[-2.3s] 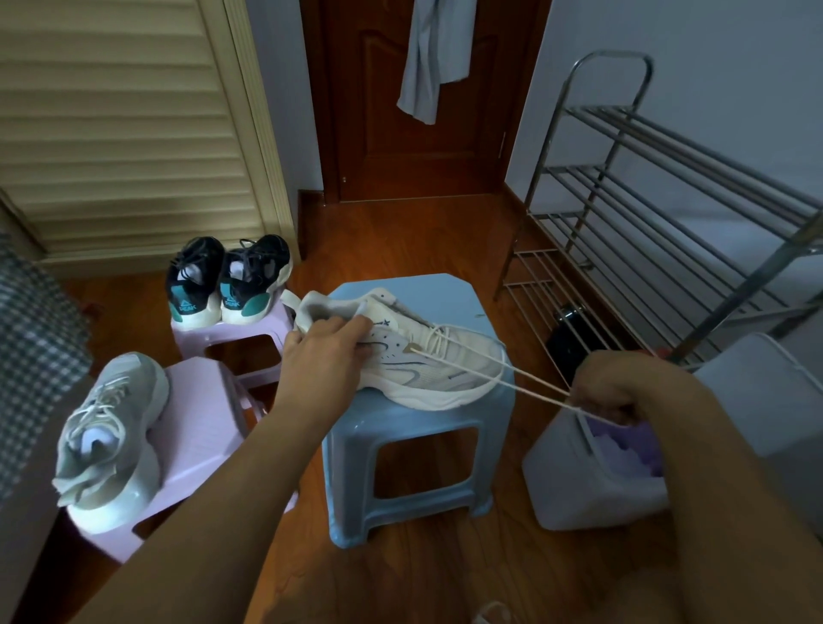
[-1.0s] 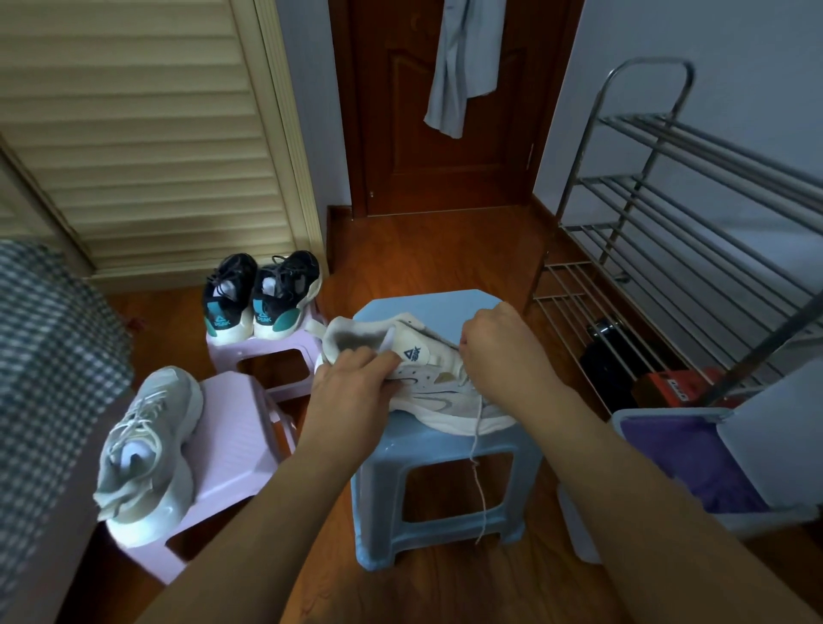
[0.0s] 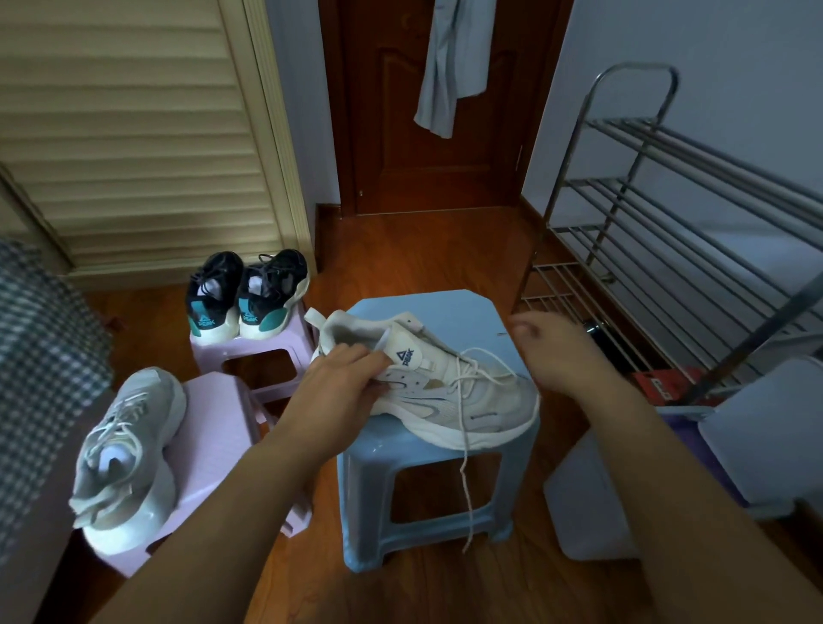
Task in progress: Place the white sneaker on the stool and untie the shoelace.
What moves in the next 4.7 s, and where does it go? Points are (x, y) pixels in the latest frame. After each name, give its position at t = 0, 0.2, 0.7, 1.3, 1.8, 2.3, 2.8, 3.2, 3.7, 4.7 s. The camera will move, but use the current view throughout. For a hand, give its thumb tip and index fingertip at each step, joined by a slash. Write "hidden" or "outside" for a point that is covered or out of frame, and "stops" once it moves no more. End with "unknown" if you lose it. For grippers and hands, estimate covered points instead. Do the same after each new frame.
white sneaker: (427, 383) (429, 385) (429, 385) (424, 384) (423, 378) (411, 372) (410, 370) (414, 369) (411, 369) (408, 374)
white shoelace: (467, 380) (466, 380) (467, 380) (463, 385) (472, 369) (459, 352) (479, 347) (480, 369) (464, 388) (429, 373)
left hand: (382, 386)/(383, 376) (382, 388)/(384, 375) (382, 390)/(386, 376) (386, 386)/(384, 372) (386, 385)/(383, 368) (361, 393)/(373, 368) (360, 387)/(368, 365) (365, 382)/(371, 361) (365, 384)/(372, 359) (375, 384)/(373, 374)
right hand: (525, 328)/(514, 336) (491, 337)/(483, 341) (479, 344)/(472, 350) (452, 386)/(443, 378) (510, 336)/(514, 350) (447, 358)/(452, 366) (500, 358)/(481, 321) (515, 399)/(530, 406) (471, 500)/(476, 499) (464, 358)/(465, 369)

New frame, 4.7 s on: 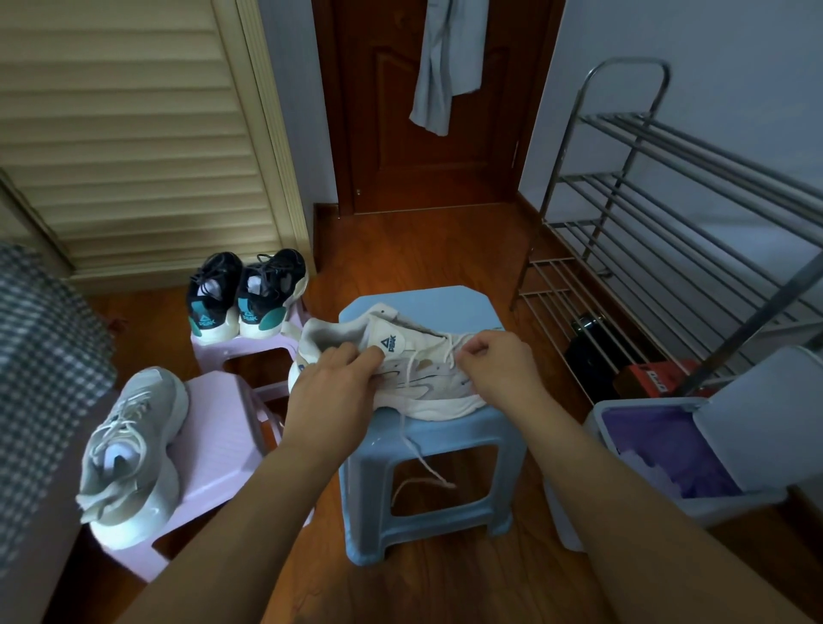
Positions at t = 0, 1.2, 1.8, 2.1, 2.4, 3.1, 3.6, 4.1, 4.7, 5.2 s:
white shoelace: (424, 367) (448, 380) (454, 380) (455, 383) (457, 391) (460, 384) (503, 379) (443, 356) (528, 368) (485, 382)
right hand: (458, 352)/(460, 362) (452, 376)/(459, 328) (483, 332)/(474, 326) (458, 364)/(464, 355) (453, 388)/(466, 364) (470, 348)/(465, 375) (535, 335)/(557, 359) (449, 390)/(451, 346) (592, 378)/(597, 394) (467, 359)/(493, 374)

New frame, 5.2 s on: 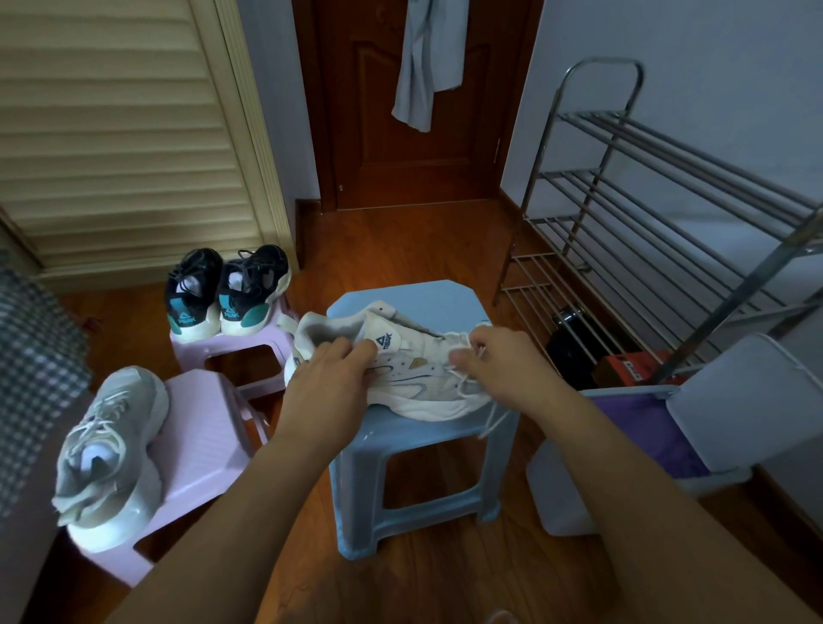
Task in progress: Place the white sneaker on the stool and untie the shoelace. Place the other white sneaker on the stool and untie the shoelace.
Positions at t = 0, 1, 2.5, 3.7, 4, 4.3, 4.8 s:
white sneaker: (404, 365) (419, 379) (454, 337) (371, 351) (130, 438) (117, 431) (106, 424)
white sneaker: (111, 455) (111, 455) (111, 455) (111, 455) (97, 455) (109, 445) (27, 394)
white shoelace: (468, 373) (591, 288) hidden hidden hidden hidden hidden
white shoelace: (98, 426) (98, 426) (98, 426) (98, 426) (98, 426) (98, 426) (9, 362)
left hand: (363, 374)/(365, 361) (369, 389)/(365, 382) (432, 369)/(448, 331) (263, 447)/(271, 417) (79, 528)/(47, 479) (96, 503)/(85, 477) outside
right hand: (450, 351)/(476, 365) (595, 288)/(612, 294) (479, 360)/(482, 324) (373, 382)/(406, 379) (186, 464)/(230, 434) (167, 460)/(195, 434) (127, 482)/(144, 434)

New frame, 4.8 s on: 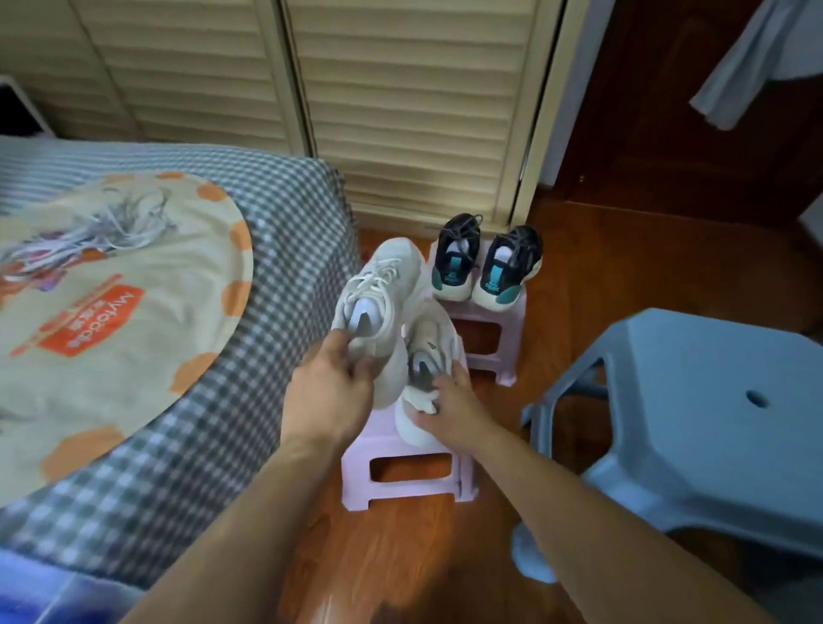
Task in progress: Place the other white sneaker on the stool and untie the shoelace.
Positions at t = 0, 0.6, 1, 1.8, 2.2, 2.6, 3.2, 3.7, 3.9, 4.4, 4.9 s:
white sneaker: (431, 364) (530, 385) stops
white sneaker: (378, 313) (791, 398) (774, 435) (790, 465) (790, 461) (809, 463) (806, 464) (771, 454) (777, 457) (782, 467) (768, 469)
white shoelace: (374, 282) outside (781, 400) outside (777, 416) (794, 415) (795, 415) outside (738, 418) (766, 417) (783, 440)
left hand: (366, 354)/(360, 347) (765, 428)/(767, 399) (747, 380)/(743, 325) (806, 413)/(800, 374) (808, 399)/(820, 386) outside outside outside (625, 432)/(595, 453) (742, 400)/(766, 369) (726, 406)/(730, 392)
right hand: (409, 415)/(421, 376) outside outside outside outside outside outside outside outside outside outside

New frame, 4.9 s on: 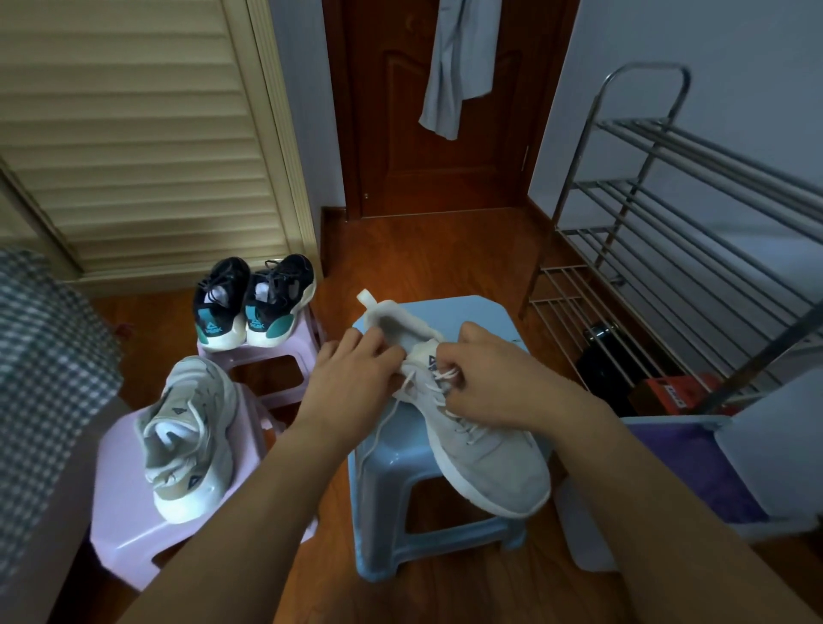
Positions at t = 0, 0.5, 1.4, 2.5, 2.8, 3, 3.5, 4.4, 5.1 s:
white shoelace: (437, 390) (452, 386) (458, 384) (470, 373) (469, 381) (466, 385) (471, 381) (471, 392) (478, 386)
left hand: (395, 379)/(392, 367) (402, 384)/(383, 387) (405, 382)/(385, 385) (403, 383)/(386, 389) (404, 384)/(388, 388) (403, 386)/(388, 391) (408, 383)/(391, 387) (419, 380)/(426, 368) (413, 394)/(409, 375)
right hand: (447, 393)/(453, 385) (457, 346)/(448, 354) (447, 336)/(461, 360) (525, 336)/(524, 340) (474, 326)/(465, 337) (453, 350)/(440, 348) (519, 332)/(508, 331) (462, 354)/(449, 351) (533, 347)/(531, 335)

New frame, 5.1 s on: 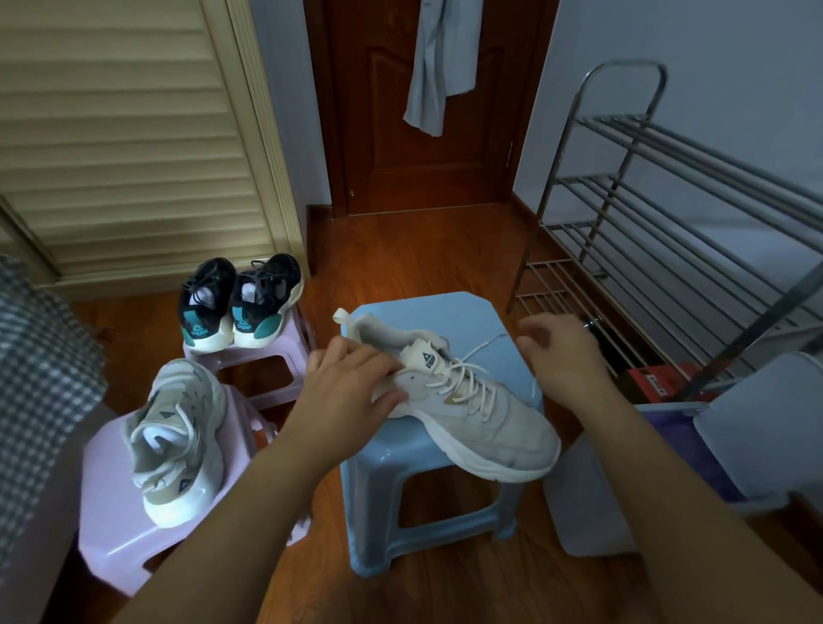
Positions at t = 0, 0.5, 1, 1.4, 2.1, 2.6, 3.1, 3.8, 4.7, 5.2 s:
white sneaker: (454, 400) (432, 383) (421, 377) (424, 375) (438, 377) (444, 379) (427, 401) (430, 398) (433, 408) (436, 412)
white shoelace: (467, 381) (452, 362) (434, 358) (432, 354) (454, 369) (465, 383) (427, 392) (427, 389) (434, 399) (436, 399)
left hand: (403, 390)/(398, 372) (406, 371)/(391, 377) (399, 368)/(381, 373) (395, 400)/(390, 379) (403, 399)/(399, 391) (409, 380)/(392, 385) (355, 398)/(378, 379) (348, 397)/(371, 368) (359, 398)/(385, 370) (354, 400)/(383, 375)
right hand: (519, 341)/(517, 329) (461, 363)/(469, 365) (433, 408)/(441, 406) (422, 354)/(438, 359) (449, 441)/(481, 442) (502, 554)/(501, 533) (433, 364)/(425, 350) (463, 356)/(479, 371) (431, 356)/(426, 357) (446, 354)/(444, 358)

